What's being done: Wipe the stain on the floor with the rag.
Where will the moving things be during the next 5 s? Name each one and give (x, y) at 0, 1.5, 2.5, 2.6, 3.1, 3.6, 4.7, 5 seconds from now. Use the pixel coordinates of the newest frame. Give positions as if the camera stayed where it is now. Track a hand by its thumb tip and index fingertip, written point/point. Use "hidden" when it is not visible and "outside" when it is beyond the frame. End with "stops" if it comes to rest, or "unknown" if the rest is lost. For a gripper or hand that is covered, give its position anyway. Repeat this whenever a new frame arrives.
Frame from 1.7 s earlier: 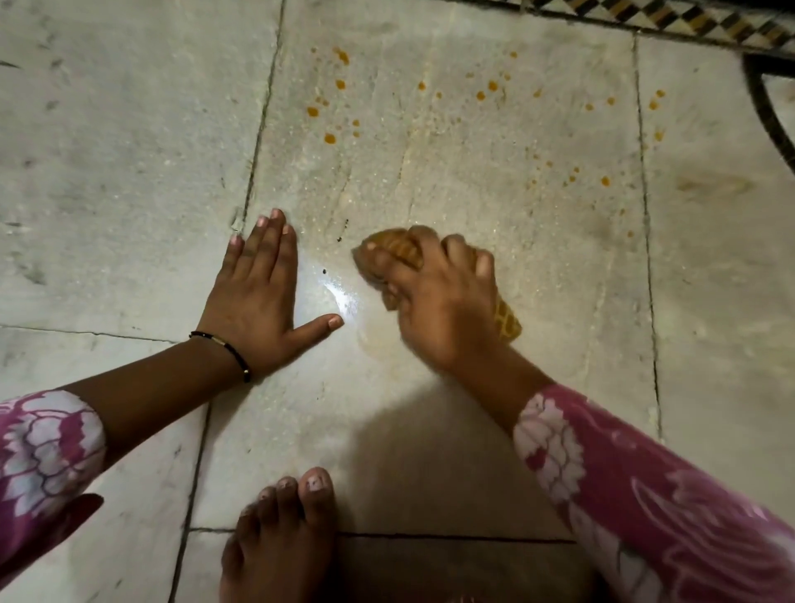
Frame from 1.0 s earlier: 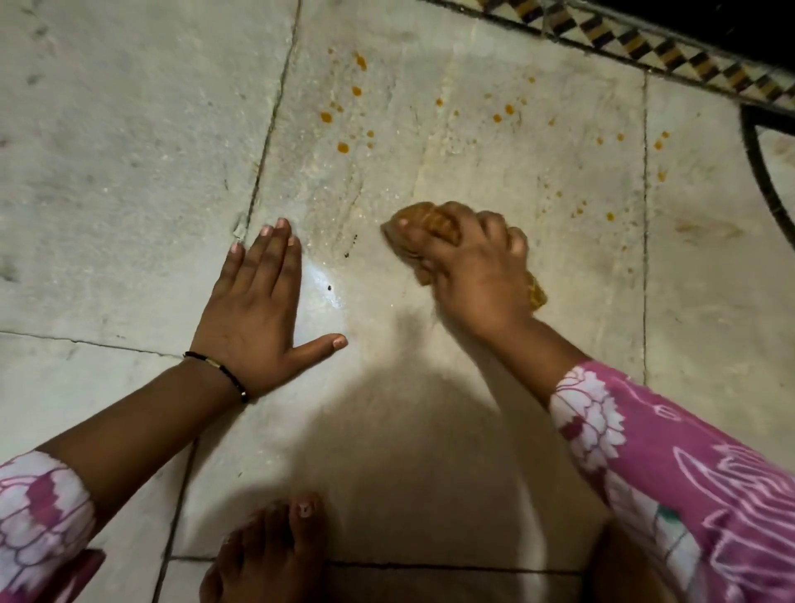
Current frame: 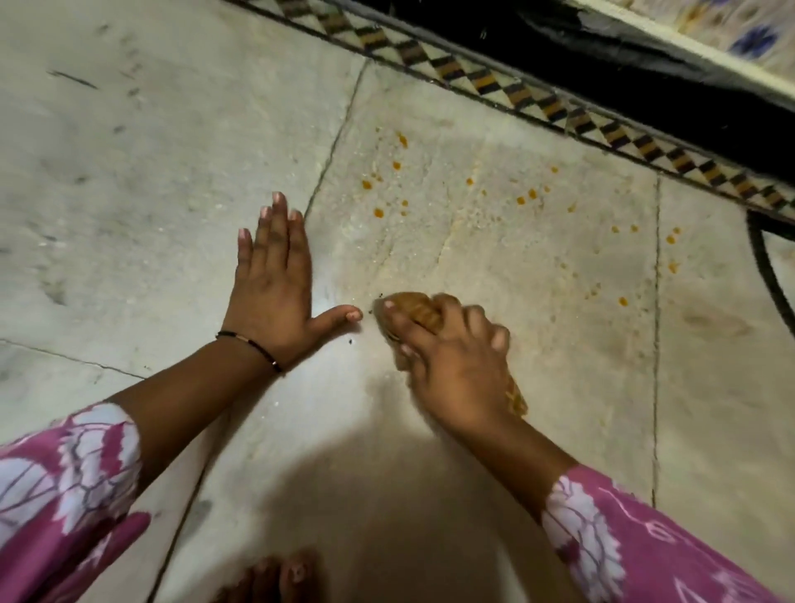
mustard-yellow patterned rag: (421, 315) (446, 160) (344, 105) (418, 98) (480, 176) (494, 239) (491, 272) (462, 354)
right hand: (409, 351)/(387, 301) (445, 190)/(435, 149) (354, 133)/(339, 91) (415, 124)/(414, 87) (478, 203)/(478, 167) (492, 265)/(501, 222) (482, 312)/(489, 257) (440, 412)/(456, 344)

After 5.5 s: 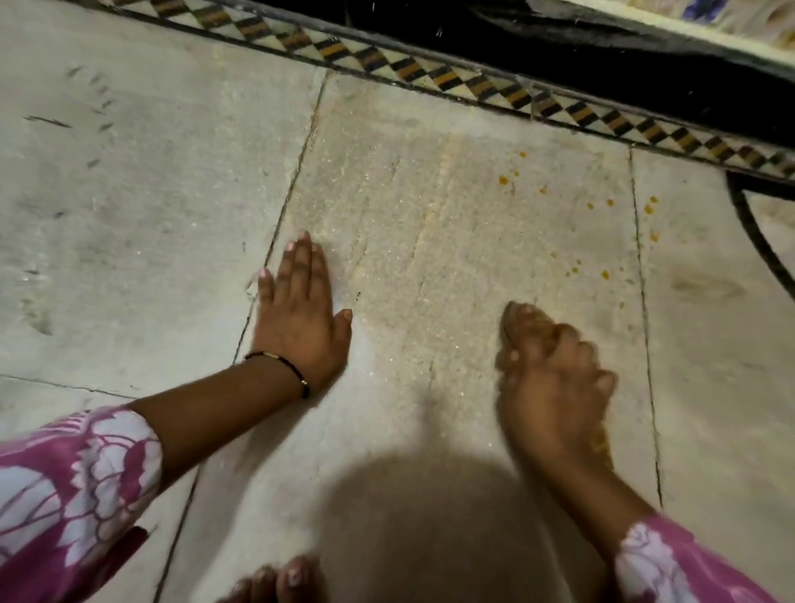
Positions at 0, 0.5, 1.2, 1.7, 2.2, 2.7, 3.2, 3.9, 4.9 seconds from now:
mustard-yellow patterned rag: (529, 327) (583, 330) (627, 287) (550, 256) (541, 234) (699, 247) (717, 265) (666, 210) (697, 234)
left hand: (361, 307)/(314, 239) (417, 402)/(428, 320) (541, 337)/(506, 266) (537, 338)/(500, 272) (541, 334)/(497, 274) (539, 336)/(499, 271) (540, 337)/(502, 269) (596, 332)/(561, 263) (597, 331)/(559, 266)
right hand: (510, 366)/(526, 311) (585, 353)/(555, 297) (623, 319)/(602, 279) (563, 298)/(549, 236) (548, 276)/(535, 222) (707, 253)/(703, 224) (731, 267)/(723, 238) (674, 169)/(668, 159) (708, 214)/(692, 192)

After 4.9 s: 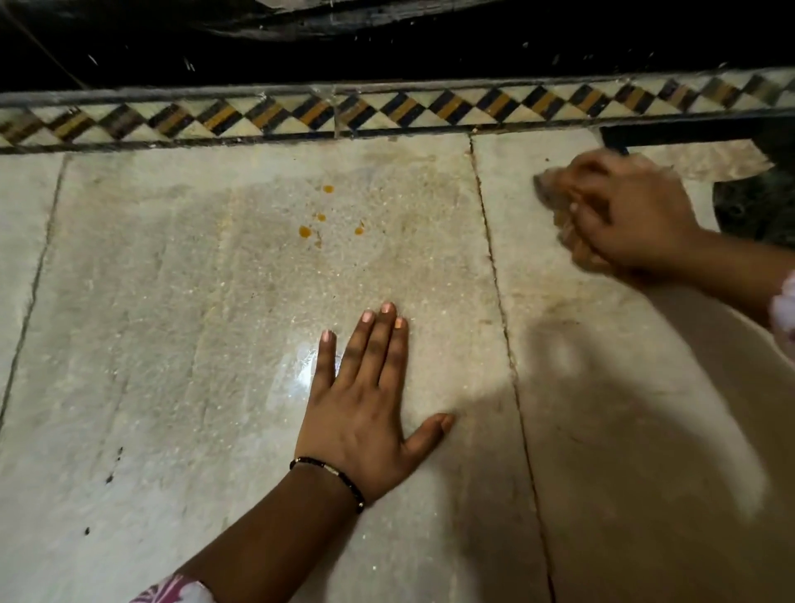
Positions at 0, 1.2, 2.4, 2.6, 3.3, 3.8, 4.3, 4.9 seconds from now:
mustard-yellow patterned rag: (571, 226) (404, 196) (250, 181) (260, 293) (573, 330) (649, 466) (512, 459) (765, 593)
left hand: (447, 406)/(396, 322) (363, 389)/(259, 319) (363, 383)/(257, 316) (362, 382)/(255, 317) (365, 388)/(258, 313) (475, 477)/(422, 378) (453, 468)/(433, 376) (454, 472)/(433, 377)
right hand: (574, 201)/(553, 173) (410, 196)/(378, 167) (257, 199)/(230, 180) (283, 295)/(227, 279) (590, 359)/(547, 311) (667, 503)/(618, 439) (522, 498)/(494, 434) outside/(775, 568)

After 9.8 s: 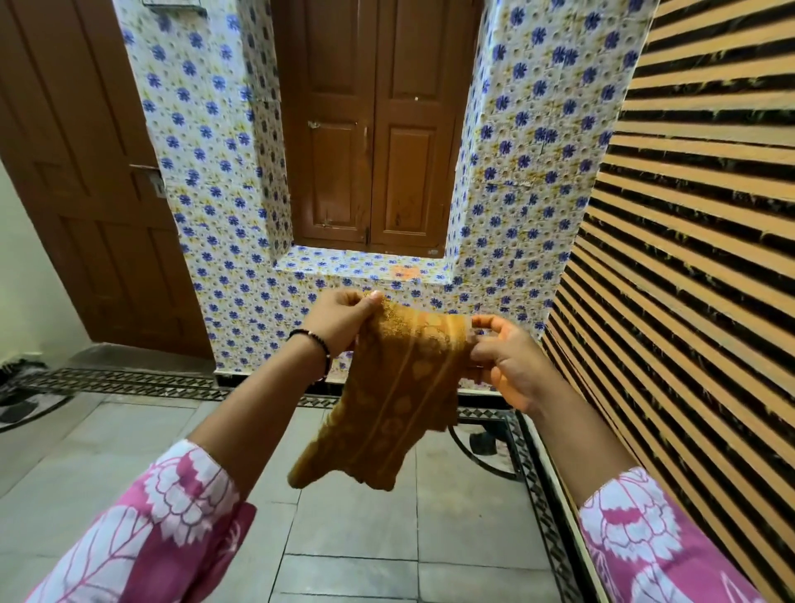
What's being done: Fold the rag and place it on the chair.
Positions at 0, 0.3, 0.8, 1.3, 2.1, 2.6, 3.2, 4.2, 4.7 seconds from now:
mustard-yellow patterned rag: (397, 385) (402, 378) (404, 391) (437, 371) (475, 376) (453, 394) (444, 397) (494, 362) (487, 388)
left hand: (381, 293)/(379, 318) (378, 316)/(368, 308) (388, 317)/(379, 294) (387, 304)/(395, 292) (463, 369)/(458, 354) (439, 318)/(445, 306) (407, 360)/(393, 316) (440, 322)/(427, 276) (460, 383)/(415, 284)
right hand: (467, 359)/(459, 321) (455, 334)/(454, 306) (463, 349)/(463, 320) (486, 322)/(486, 303) (512, 258)/(507, 260) (503, 352)/(458, 367) (483, 368)/(481, 356) (540, 334)/(535, 317) (521, 377)/(518, 340)

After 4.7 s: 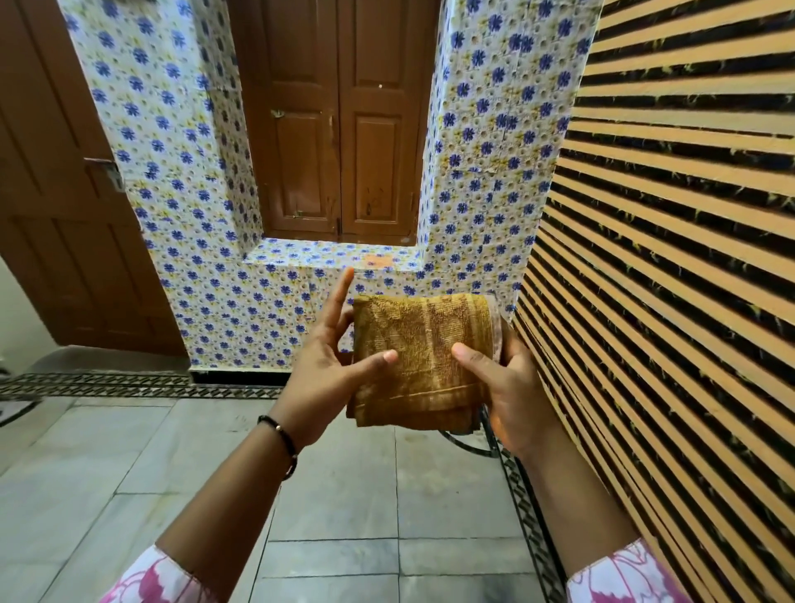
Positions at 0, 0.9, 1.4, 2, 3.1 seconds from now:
mustard-yellow patterned rag: (422, 359) outside hidden hidden hidden
left hand: (395, 355)/(353, 265) outside/(435, 565) unknown
right hand: (452, 347)/(452, 315) outside unknown

